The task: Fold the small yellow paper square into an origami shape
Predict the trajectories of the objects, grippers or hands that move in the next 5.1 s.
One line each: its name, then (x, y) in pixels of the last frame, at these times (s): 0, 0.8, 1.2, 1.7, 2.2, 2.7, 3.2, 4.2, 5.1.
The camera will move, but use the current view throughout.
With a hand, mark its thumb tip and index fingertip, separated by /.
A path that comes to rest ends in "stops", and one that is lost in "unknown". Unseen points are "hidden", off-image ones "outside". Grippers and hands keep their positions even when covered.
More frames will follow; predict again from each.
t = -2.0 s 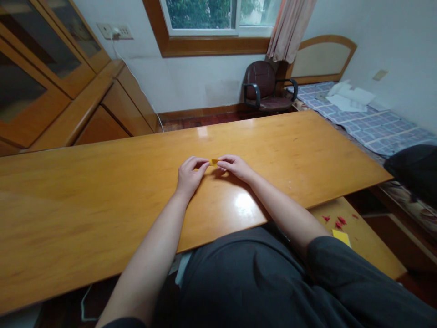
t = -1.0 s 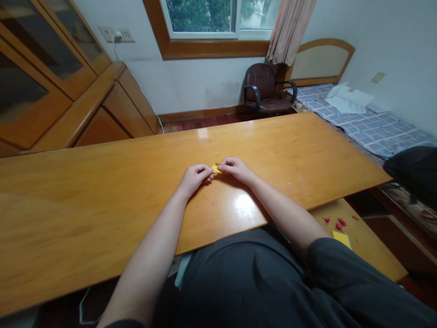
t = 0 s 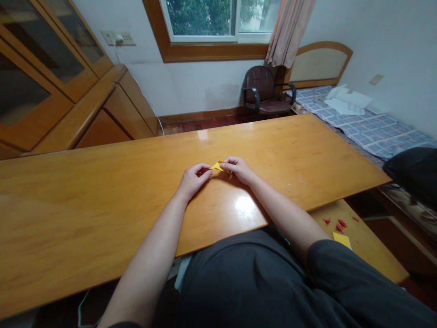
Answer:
small folded yellow paper: (216, 167) (214, 168) (214, 165) (212, 167) (213, 171) (214, 174) stops
right hand: (220, 165)/(226, 170) (219, 168)/(221, 171) (219, 168)/(213, 166) (221, 170)/(211, 166) (217, 169)/(214, 169) (215, 172)/(215, 173) (215, 173)/(215, 176) stops

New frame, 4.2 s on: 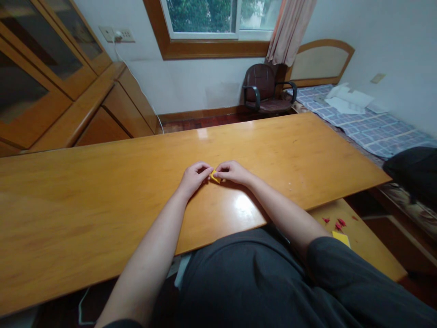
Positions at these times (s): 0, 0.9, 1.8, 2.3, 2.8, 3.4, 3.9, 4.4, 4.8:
small folded yellow paper: (214, 176) (215, 174) (216, 172) (215, 173) (215, 172) (213, 167) (214, 164) (213, 165) (213, 168)
left hand: (214, 170)/(212, 173) (214, 171)/(212, 174) (214, 171)/(211, 174) (214, 172)/(210, 176) (214, 170)/(211, 172) (210, 167)/(207, 167) stops
right hand: (213, 175)/(216, 178) (215, 173)/(217, 176) (218, 172)/(220, 174) (217, 174)/(219, 175) (216, 172)/(218, 175) (216, 170)/(216, 167) (221, 166)/(219, 167) (221, 164)/(218, 161) (218, 165)/(218, 168)

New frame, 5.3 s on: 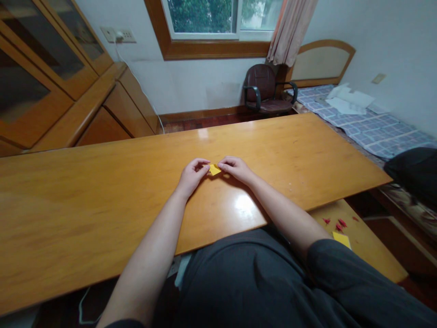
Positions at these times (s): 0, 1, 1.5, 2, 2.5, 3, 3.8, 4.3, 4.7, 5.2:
left hand: (210, 168)/(209, 164) (211, 169)/(210, 161) (219, 172)/(215, 173) (215, 170)/(211, 173) (213, 168)/(210, 169) (214, 168)/(212, 169) (212, 166)/(210, 169) stops
right hand: (218, 166)/(218, 169) (218, 167)/(220, 170) (219, 167)/(218, 167) (218, 167)/(217, 162) (216, 171)/(217, 173) (216, 168)/(219, 167) (217, 167)/(215, 155) (215, 168)/(215, 168) stops

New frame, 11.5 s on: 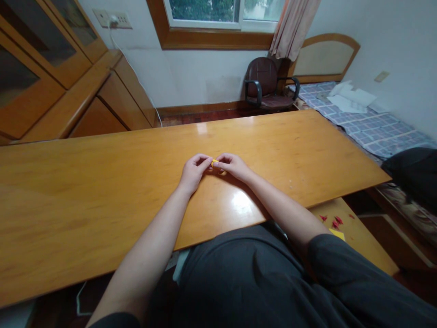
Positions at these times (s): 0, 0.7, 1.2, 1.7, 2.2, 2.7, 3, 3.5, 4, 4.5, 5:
right hand: (213, 165)/(216, 165) (216, 163)/(218, 162) (218, 160)/(219, 151) (219, 160)/(221, 154) (219, 162)/(222, 160) (218, 164)/(220, 162) stops

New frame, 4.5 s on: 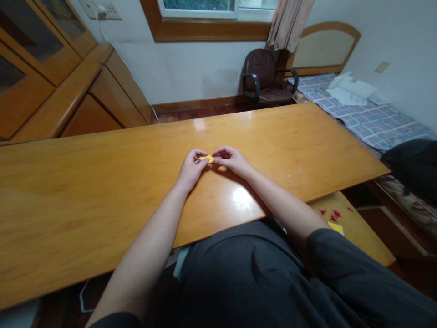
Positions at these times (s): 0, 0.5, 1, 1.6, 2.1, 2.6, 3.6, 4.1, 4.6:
left hand: (210, 160)/(205, 155) (212, 161)/(208, 158) (212, 160)/(208, 160) (214, 161)/(212, 161) (211, 160)/(208, 159) stops

